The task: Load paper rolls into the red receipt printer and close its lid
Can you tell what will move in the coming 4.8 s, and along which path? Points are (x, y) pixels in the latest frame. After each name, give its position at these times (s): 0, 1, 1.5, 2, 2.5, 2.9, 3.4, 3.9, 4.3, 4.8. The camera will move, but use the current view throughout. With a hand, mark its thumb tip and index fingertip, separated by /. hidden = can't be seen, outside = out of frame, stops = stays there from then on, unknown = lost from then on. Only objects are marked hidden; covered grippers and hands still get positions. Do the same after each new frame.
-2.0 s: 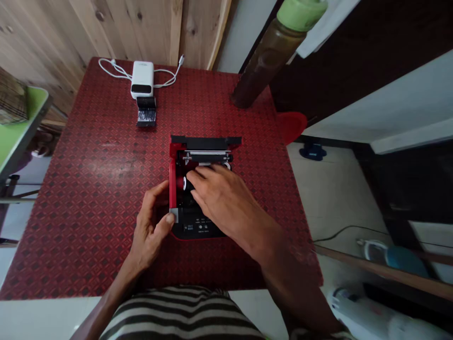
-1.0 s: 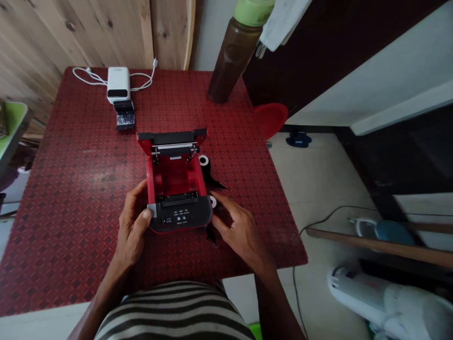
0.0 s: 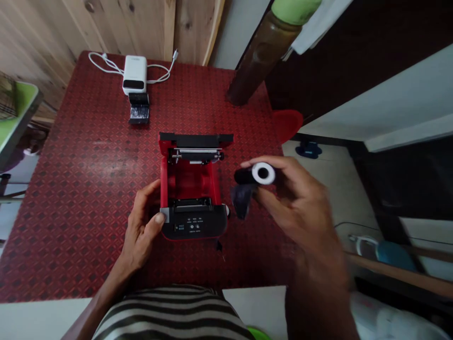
black paper roll with white end: (256, 175) (184, 184) stops
left hand: (162, 209)/(162, 181) (162, 210)/(161, 182) (153, 200)/(158, 179) (167, 155)/(172, 164) (172, 192)/(164, 168) (172, 192)/(165, 168) (165, 207)/(161, 177) stops
right hand: (247, 183)/(244, 165) (191, 179)/(177, 183) (192, 198)/(182, 210) (205, 210)/(192, 207) (202, 212)/(193, 210) (201, 211)/(192, 208) (228, 220)/(236, 202) (224, 226)/(233, 202) (223, 227)/(229, 203) (223, 226)/(228, 202)

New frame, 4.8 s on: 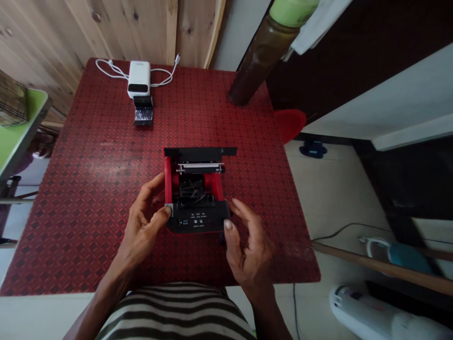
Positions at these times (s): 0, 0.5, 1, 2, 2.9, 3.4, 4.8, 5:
black paper roll with white end: (230, 207) (230, 207) (230, 207) (230, 207) (228, 206) (232, 207) (237, 206) (189, 184)
black paper roll with white end: (192, 186) (192, 186) (186, 178) (222, 166) stops
right hand: (226, 222)/(231, 199) (202, 181)/(187, 182) (190, 180)/(183, 182) (216, 172)/(214, 161) (228, 211)/(221, 199) (230, 214)/(225, 197) (236, 213)/(228, 195) (201, 186)/(184, 186)

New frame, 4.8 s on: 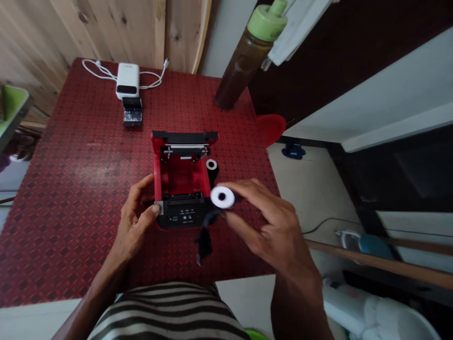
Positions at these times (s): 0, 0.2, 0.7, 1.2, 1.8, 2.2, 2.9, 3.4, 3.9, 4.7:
black paper roll with white end: (221, 199) (179, 182) (178, 184) (175, 189) hidden hidden hidden hidden (179, 186) (173, 179)
left hand: (159, 201)/(156, 176) (160, 201)/(157, 177) (159, 201)/(155, 177) (158, 201)/(157, 178) (157, 157)/(162, 158) (161, 191)/(153, 165) (159, 198)/(154, 171) (156, 198)/(155, 174) (158, 198)/(158, 174) (156, 203)/(156, 176)
right hand: (221, 207)/(212, 190) (189, 184)/(173, 184) (183, 178)/(176, 186) (187, 189)/(160, 184) (192, 211)/(181, 210) (194, 207)/(183, 209) (196, 213)/(189, 202) (211, 217)/(220, 201) (211, 218)/(216, 201) (176, 174)/(168, 177)

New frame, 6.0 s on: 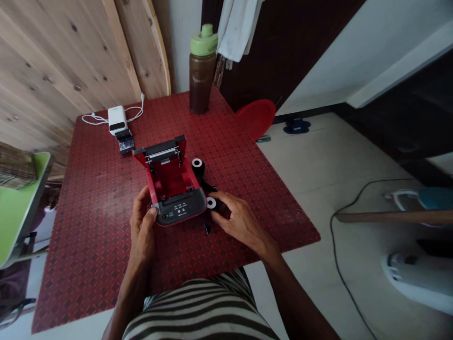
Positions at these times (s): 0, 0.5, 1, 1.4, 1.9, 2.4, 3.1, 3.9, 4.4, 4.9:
black paper roll with white end: (198, 167) (198, 167) (203, 162) (172, 180) (169, 183) stops
left hand: (155, 205)/(151, 186) (154, 205)/(151, 186) (154, 206)/(150, 187) (155, 205)/(152, 187) (156, 206)/(152, 186) (150, 203)/(148, 187) (145, 160)/(143, 148) (160, 193)/(151, 174) (160, 193)/(151, 174) (158, 208)/(150, 186)
right hand: (213, 209)/(204, 201) (231, 184)/(219, 182) (205, 168)/(197, 162) (183, 181)/(174, 183) (175, 177)/(171, 186) (177, 196)/(169, 203) (176, 188)/(173, 197) (184, 196)/(177, 200) (184, 200)/(174, 201) (209, 208)/(203, 193)

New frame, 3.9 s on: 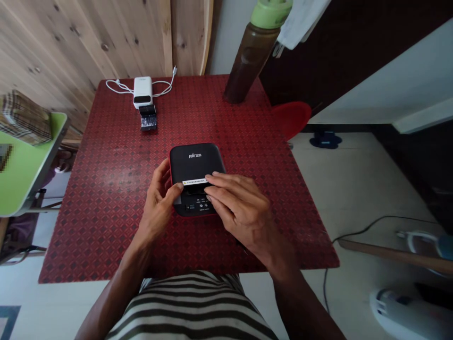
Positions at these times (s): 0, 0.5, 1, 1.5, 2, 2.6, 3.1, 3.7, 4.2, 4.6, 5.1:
black paper roll with white end: (238, 209) (238, 209) (238, 209) (238, 209) (238, 209) (238, 209) (238, 209) (238, 209) (238, 209) (238, 205) (243, 177)
black paper roll with white end: (193, 174) (193, 174) (193, 174) (193, 174) (193, 174) (190, 171) (188, 167) (243, 143) (228, 155) stops
left hand: (183, 181)/(174, 158) (184, 181)/(175, 158) (178, 196)/(172, 171) stops
right hand: (212, 191)/(202, 193) (211, 194)/(198, 193) (235, 209)/(234, 192) (233, 208)/(232, 192) (232, 208)/(232, 191) (194, 168)/(186, 171) (192, 165)/(186, 166) (239, 146)/(240, 140) (231, 167)/(229, 151) (237, 208)/(229, 197) (243, 185)/(229, 171)

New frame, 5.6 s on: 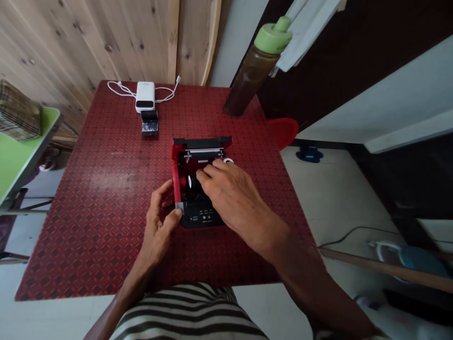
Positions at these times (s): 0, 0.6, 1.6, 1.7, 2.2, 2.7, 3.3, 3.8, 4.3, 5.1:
left hand: (180, 206)/(174, 181) (180, 206)/(174, 181) (175, 142)/(184, 143) (176, 147)/(185, 156) (183, 189)/(176, 169) (184, 189)/(176, 171) (178, 204)/(174, 179) stops
right hand: (208, 180)/(200, 184) (204, 177)/(194, 185) (205, 189)/(202, 198) (215, 194)/(208, 204) (216, 202)/(206, 205) (213, 207)/(204, 200) (235, 222)/(235, 202) (234, 219)/(226, 206) (240, 205)/(235, 191) (197, 173)/(188, 176)

